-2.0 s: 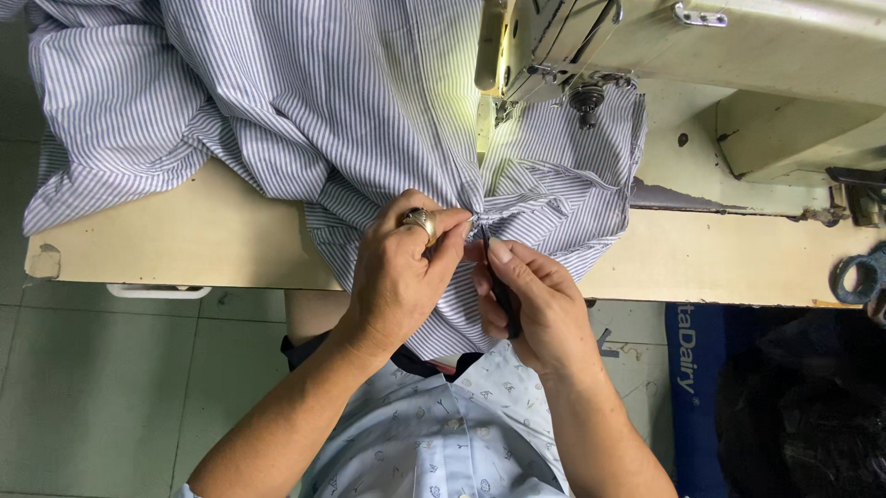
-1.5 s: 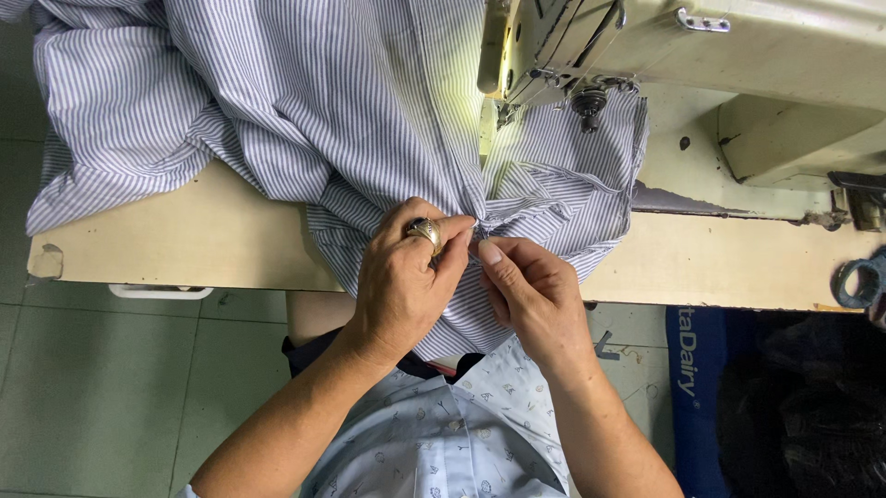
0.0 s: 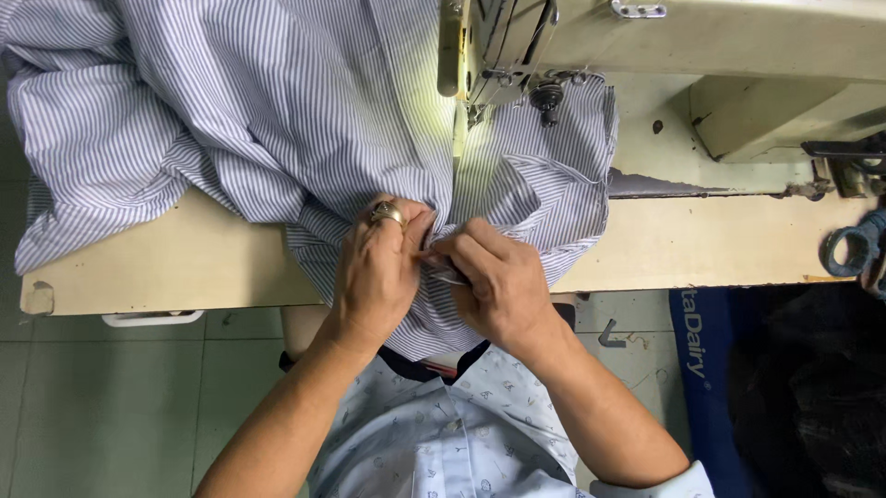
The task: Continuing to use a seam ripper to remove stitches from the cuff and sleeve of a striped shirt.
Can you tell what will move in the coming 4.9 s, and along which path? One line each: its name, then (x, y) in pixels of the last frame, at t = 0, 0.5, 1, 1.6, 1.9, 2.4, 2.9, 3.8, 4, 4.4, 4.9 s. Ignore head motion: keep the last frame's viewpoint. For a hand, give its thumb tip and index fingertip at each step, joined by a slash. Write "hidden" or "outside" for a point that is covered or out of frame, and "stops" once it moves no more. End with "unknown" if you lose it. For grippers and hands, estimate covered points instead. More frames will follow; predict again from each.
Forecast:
striped shirt: (325, 138) (320, 138) (315, 145) stops
black thread snips: hidden (513, 206) (500, 202) (492, 204) (518, 251) (496, 226) (489, 278) (492, 278) (490, 277) (486, 273) (480, 276)
left hand: (434, 215)/(427, 221) (457, 234)/(435, 208) (412, 221)/(420, 218) (423, 229)/(406, 248) (421, 209)/(415, 236) (432, 216)/(428, 238) (433, 219)/(435, 232) (434, 225)/(434, 224) (435, 227)/(433, 226) (439, 229)/(439, 227) (437, 238)/(439, 233)
right hand: (446, 263)/(436, 261) (476, 198)/(481, 215) (467, 194)/(470, 218) (454, 203)/(463, 227) (463, 231)/(470, 243) (448, 230)/(456, 226) (483, 236)/(446, 270) (484, 238)/(452, 274) (481, 239)/(452, 275) (477, 234)/(452, 266) (462, 232)/(448, 267)

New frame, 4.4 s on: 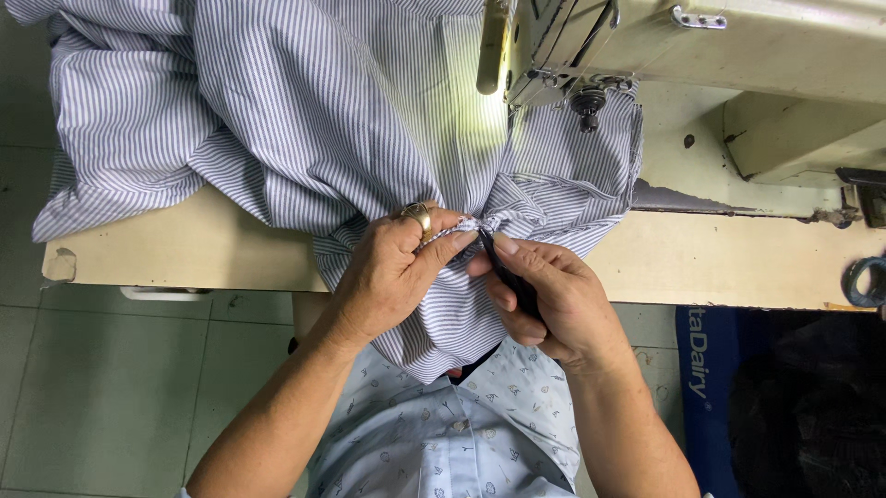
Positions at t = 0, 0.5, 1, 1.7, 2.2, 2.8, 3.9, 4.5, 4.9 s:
black thread snips: (511, 277) (504, 279) (531, 243) (564, 232) (524, 285) (520, 277) (578, 193) (592, 240) (531, 288)
left hand: (469, 228)/(467, 227) (465, 238)/(466, 233) (453, 224)/(443, 224) (469, 245)/(461, 222) (465, 222)/(471, 212) (464, 236)/(478, 221) (470, 270)/(452, 249) (466, 234)/(481, 215) (466, 239)/(481, 226)
right hand: (505, 237)/(477, 267) (490, 234)/(472, 268) (476, 242)/(497, 247) (506, 209)/(513, 174) (523, 241)/(488, 268) (510, 233)/(486, 264) (547, 178)/(535, 203) (619, 213)/(566, 195) (531, 244)/(490, 277)

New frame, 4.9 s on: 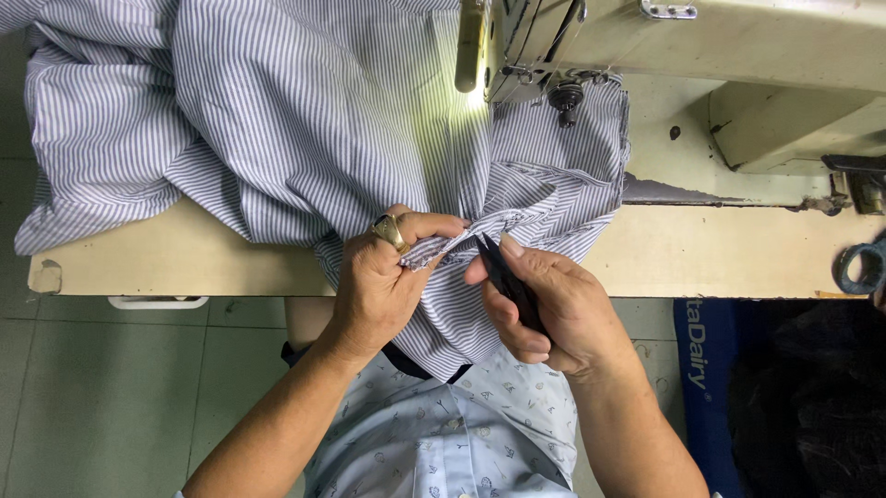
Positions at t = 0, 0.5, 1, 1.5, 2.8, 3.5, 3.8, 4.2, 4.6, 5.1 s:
striped shirt: (328, 141) (327, 145) (327, 139) (326, 153) (295, 138) (306, 178) (304, 173) (324, 184) (315, 165) (310, 179)
black thread snips: (511, 285) (503, 278) (530, 235) (558, 140) (693, 219) stops
left hand: (446, 237)/(461, 223) (441, 247)/(467, 247) (454, 240)/(444, 243) (439, 314)/(405, 339) (367, 192)/(384, 189) (442, 178)/(385, 183) outside/(171, 2) outside (388, 150)/(384, 157) (403, 215)/(361, 136)
right hand: (511, 240)/(472, 274) (495, 235)/(474, 272) (473, 241)/(483, 203) (534, 146)/(552, 170) (593, 182)/(600, 182) (733, 351)/(742, 325) (727, 331)/(736, 327) (637, 350)/(646, 357) (495, 326)/(497, 323) (529, 307)/(545, 308)

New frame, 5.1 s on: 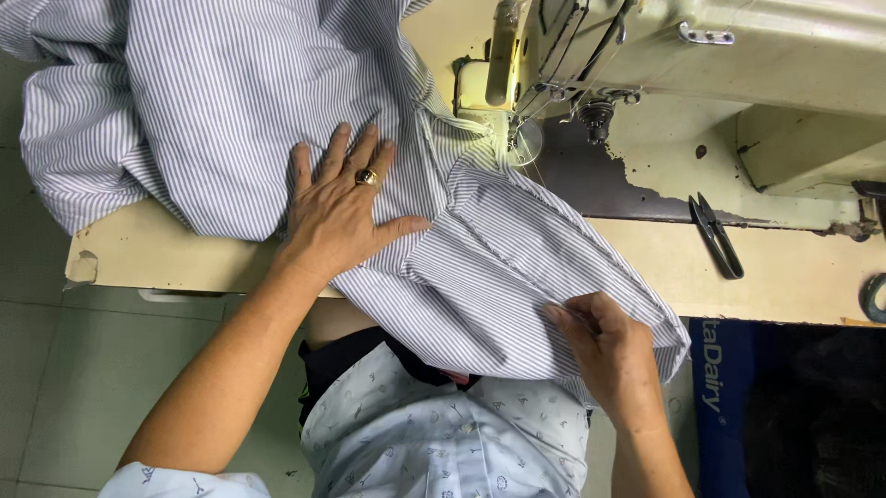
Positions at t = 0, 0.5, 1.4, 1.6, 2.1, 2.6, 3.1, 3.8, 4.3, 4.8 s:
striped shirt: (339, 180) (330, 181) (340, 164) (334, 151) (348, 144) (390, 160) (387, 159) (353, 178) (360, 185) (357, 122)
left hand: (428, 219)/(389, 141) (433, 194)/(469, 178) (440, 169)/(450, 156) (448, 135)/(455, 132) (439, 122)/(440, 121) (488, 213)/(498, 182) (478, 210)/(477, 169) (353, 147)/(348, 138) (374, 131)/(385, 118) (115, 145)/(152, 150)
right hand: (548, 316)/(563, 317) (531, 322)/(551, 327) (580, 253)/(578, 261) (580, 259)/(583, 274) (608, 310)/(611, 297) (665, 360)/(679, 328) (605, 365)/(621, 361) outside unknown

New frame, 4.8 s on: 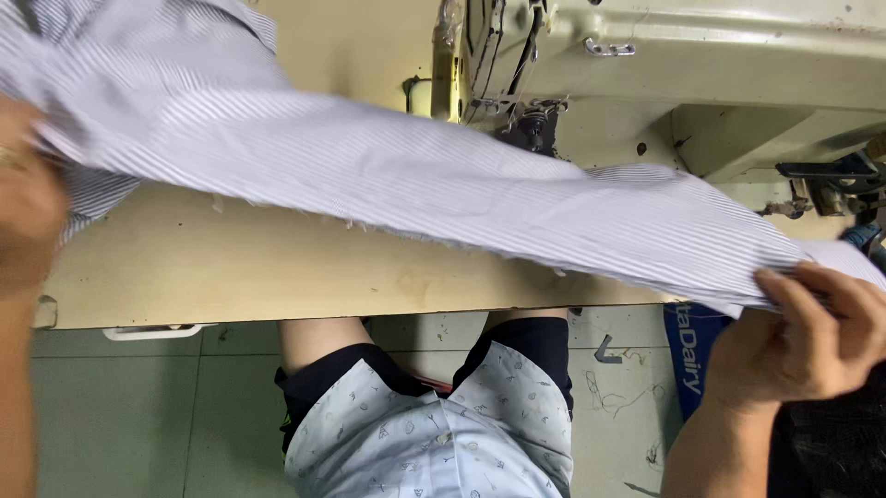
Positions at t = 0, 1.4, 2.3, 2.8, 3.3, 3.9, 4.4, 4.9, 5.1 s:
striped shirt: (305, 145) (283, 207) (295, 200) (296, 203) (289, 200) (306, 194) (336, 188) (286, 189) (289, 182)
left hand: (64, 185)/(104, 187) (220, 304)/(209, 286) (341, 289)/(345, 275) (376, 272)/(374, 280) (123, 258)/(129, 242) (375, 295)/(369, 292) (371, 257)/(371, 251) (389, 270)/(383, 264) (322, 254)/(310, 245)
right hand: (759, 263)/(748, 273) (555, 262)/(595, 218) (481, 284)/(479, 276) (476, 282)/(477, 275) (489, 273)/(488, 270) (463, 284)/(465, 272) (524, 281)/(524, 275) (458, 290)/(456, 250) (413, 272)/(408, 254)

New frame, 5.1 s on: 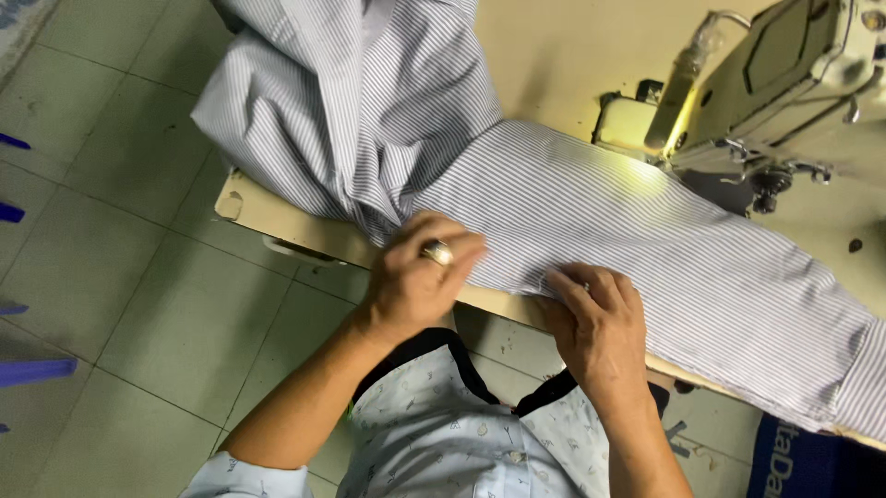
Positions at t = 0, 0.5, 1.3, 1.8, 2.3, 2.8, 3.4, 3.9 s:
striped shirt: (471, 173) (487, 199) (498, 205) (496, 205) (505, 207) (507, 204) stops
left hand: (478, 249)/(472, 237) (449, 247)/(432, 226) (366, 95)/(300, 120) (354, 128)/(316, 126) (379, 22)/(368, 17) (548, 285)/(514, 259) (503, 264)/(513, 257) (504, 257)/(516, 251)
right hand: (545, 295)/(548, 277) (778, 305)/(794, 302) (765, 330)/(768, 303) (551, 252)/(554, 223) (620, 285)/(618, 278) (623, 287)/(612, 295) (645, 231)/(628, 268) (641, 236)/(626, 270)

